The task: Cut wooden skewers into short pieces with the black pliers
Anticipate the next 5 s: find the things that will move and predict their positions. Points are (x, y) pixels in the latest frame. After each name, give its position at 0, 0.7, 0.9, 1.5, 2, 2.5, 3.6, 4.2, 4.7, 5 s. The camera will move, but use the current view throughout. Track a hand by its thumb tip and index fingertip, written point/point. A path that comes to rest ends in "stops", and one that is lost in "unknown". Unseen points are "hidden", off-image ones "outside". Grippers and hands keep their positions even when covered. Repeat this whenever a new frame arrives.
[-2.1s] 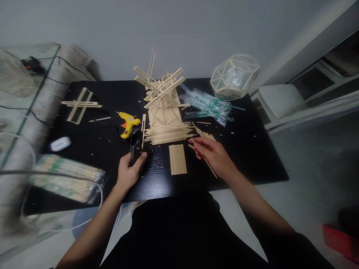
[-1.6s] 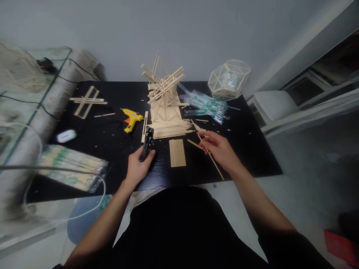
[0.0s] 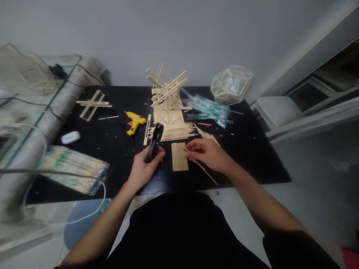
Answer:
black pliers: (155, 142) (145, 137) (139, 139) (164, 161) (163, 156) (156, 152) (144, 150) stops
wooden skewer: (201, 167) (195, 176) (192, 171) (177, 165) (173, 174) (161, 178) (162, 153) stops
short wooden skewer piece: (194, 155) (176, 160) (176, 154) (182, 152) (176, 155) (164, 173) (163, 156) stops
left hand: (163, 153)/(162, 152) (160, 149)/(161, 148) (160, 152)/(159, 151) (175, 170)/(174, 172) (176, 169)/(172, 176) (167, 161)/(167, 172) (163, 155)/(158, 155) (164, 154)/(157, 155) (163, 155)/(157, 154) (143, 158)/(140, 149)
right hand: (185, 155)/(185, 151) (176, 157)/(177, 155) (180, 153)/(176, 148) (181, 145)/(188, 136) (177, 151)/(171, 147) (172, 161)/(163, 159) (161, 157)/(161, 161) (160, 158)/(162, 160) (161, 158)/(158, 159) (160, 158)/(156, 158)

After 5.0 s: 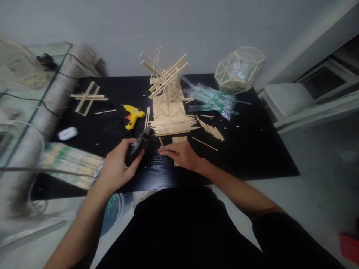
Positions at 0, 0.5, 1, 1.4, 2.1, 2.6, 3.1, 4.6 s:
black pliers: (140, 145) (153, 150) (153, 149) (154, 149) (155, 149) (137, 140) (157, 153) (166, 154)
wooden skewer: (162, 146) (161, 146) (162, 145) (163, 145) (163, 145) (144, 137) (174, 157) (177, 150)
short wooden skewer piece: (163, 151) hidden hidden hidden hidden (171, 149) (195, 148) (195, 147)
left hand: (142, 154)/(139, 145) (137, 157)/(140, 148) (134, 156)/(140, 149) (131, 152)/(139, 150) (131, 153)/(139, 150) (127, 146)/(134, 137) (156, 156)/(153, 164) (166, 160)/(159, 165)
right hand: (161, 153)/(157, 153) (163, 152)/(159, 152) (162, 152)/(162, 155) (162, 152)/(165, 157) (161, 153)/(164, 155) (171, 154)/(172, 155) (194, 151)/(194, 150) (178, 151)/(176, 159)

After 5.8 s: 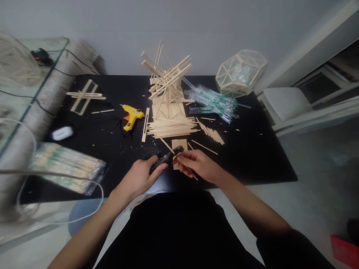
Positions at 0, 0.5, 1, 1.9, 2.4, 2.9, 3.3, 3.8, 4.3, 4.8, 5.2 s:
black pliers: (165, 159) (165, 167) (164, 166) (153, 143) (139, 142) stops
wooden skewer: (179, 159) (182, 166) (180, 165) (179, 179) (204, 153) (200, 152) (198, 155) (198, 155) hidden hidden hidden
short wooden skewer piece: (205, 147) (205, 147) (205, 147) (205, 147) (205, 147) (205, 147) (205, 147) (200, 150) stops
small wooden skewer stub: hidden hidden hidden (169, 162) (159, 158) (158, 158) (158, 158) (158, 158) (158, 157) (158, 159) (193, 138)
left hand: (165, 164)/(156, 172) (169, 170)/(158, 175) (166, 168)/(155, 174) (165, 156)/(162, 158) (153, 151)/(150, 154) (153, 151)/(149, 155) (153, 151)/(149, 155) (152, 151)/(148, 155) (152, 151)/(150, 154) (152, 153)/(152, 156) (149, 151)/(152, 156)
right hand: (176, 158)/(175, 164) (171, 155)/(173, 159) (171, 154)/(174, 157) (165, 169)/(172, 169) (202, 141)/(202, 139) (191, 142)/(193, 138) (197, 142)/(198, 139) (196, 154)/(195, 147) (193, 150)/(192, 147) (163, 162)/(161, 159) (190, 145)/(186, 143)

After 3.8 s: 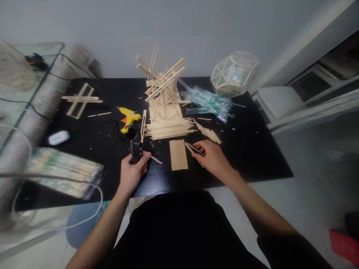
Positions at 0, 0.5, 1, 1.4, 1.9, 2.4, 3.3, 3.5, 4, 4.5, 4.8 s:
black pliers: (135, 144) (135, 144) (137, 146) (135, 145) (135, 144) (135, 145) (135, 146) (135, 145) (154, 148) (166, 153) (166, 154)
small wooden skewer stub: (156, 159) (156, 159) (156, 160) (190, 138) (199, 135) stops
wooden skewer: hidden hidden hidden hidden (175, 139) (173, 138) (207, 139) (209, 149) (187, 152) (183, 151) (182, 151)
left hand: (150, 153)/(146, 157) (150, 153)/(148, 156) (150, 155)/(150, 157) (147, 153)/(150, 157) (147, 152)/(149, 157) (147, 152)/(149, 157) (146, 152)/(149, 157) (146, 152)/(149, 157) (156, 157)/(156, 156) (162, 162)/(162, 156) (162, 162)/(161, 159)
right hand: (193, 154)/(193, 147) (191, 150)/(189, 147) (161, 163)/(159, 160) (187, 145)/(184, 144) (201, 136)/(200, 134) (193, 136)/(191, 138) (208, 118)/(211, 114) (195, 130)/(194, 129) (178, 148)/(176, 146) (176, 148)/(176, 151) (175, 149)/(175, 151)

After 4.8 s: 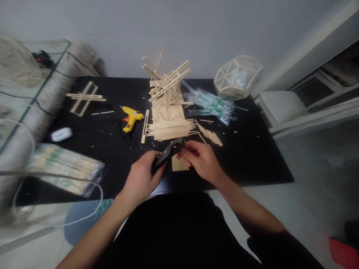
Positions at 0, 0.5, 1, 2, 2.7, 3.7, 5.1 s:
black pliers: (167, 154) (167, 154) (168, 154) (167, 154) (166, 155) (166, 156) (158, 149)
wooden skewer: (185, 152) (184, 152) (183, 152) (183, 151) (182, 151) (179, 151) (201, 164)
left hand: (163, 163)/(163, 160) (165, 163)/(163, 162) (165, 163)/(164, 162) (163, 164)/(159, 167) (165, 162)/(160, 166) (165, 162)/(158, 167) (158, 156)/(153, 169)
right hand: (177, 149)/(177, 152) (176, 150)/(176, 154) (176, 149)/(178, 155) (174, 150)/(177, 156) (176, 151)/(176, 159) (173, 151)/(175, 159) (187, 143)/(183, 139)

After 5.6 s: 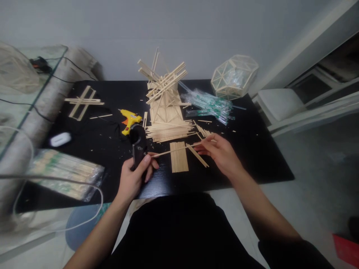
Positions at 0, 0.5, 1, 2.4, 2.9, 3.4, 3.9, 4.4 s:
black pliers: (139, 146) (128, 143) (114, 144) (154, 129) (153, 137) (149, 141) (140, 136) (141, 137)
wooden skewer: (176, 149) (167, 153) (158, 149) (160, 146) stops
left hand: (151, 156)/(157, 156) (151, 153)/(149, 151) (140, 150)/(138, 151) (157, 139)/(153, 139) (160, 148)/(157, 146) (162, 151)/(158, 149) stops
right hand: (200, 140)/(204, 142) (194, 151)/(199, 152) (197, 156)/(197, 151) (159, 153)/(157, 154) stops

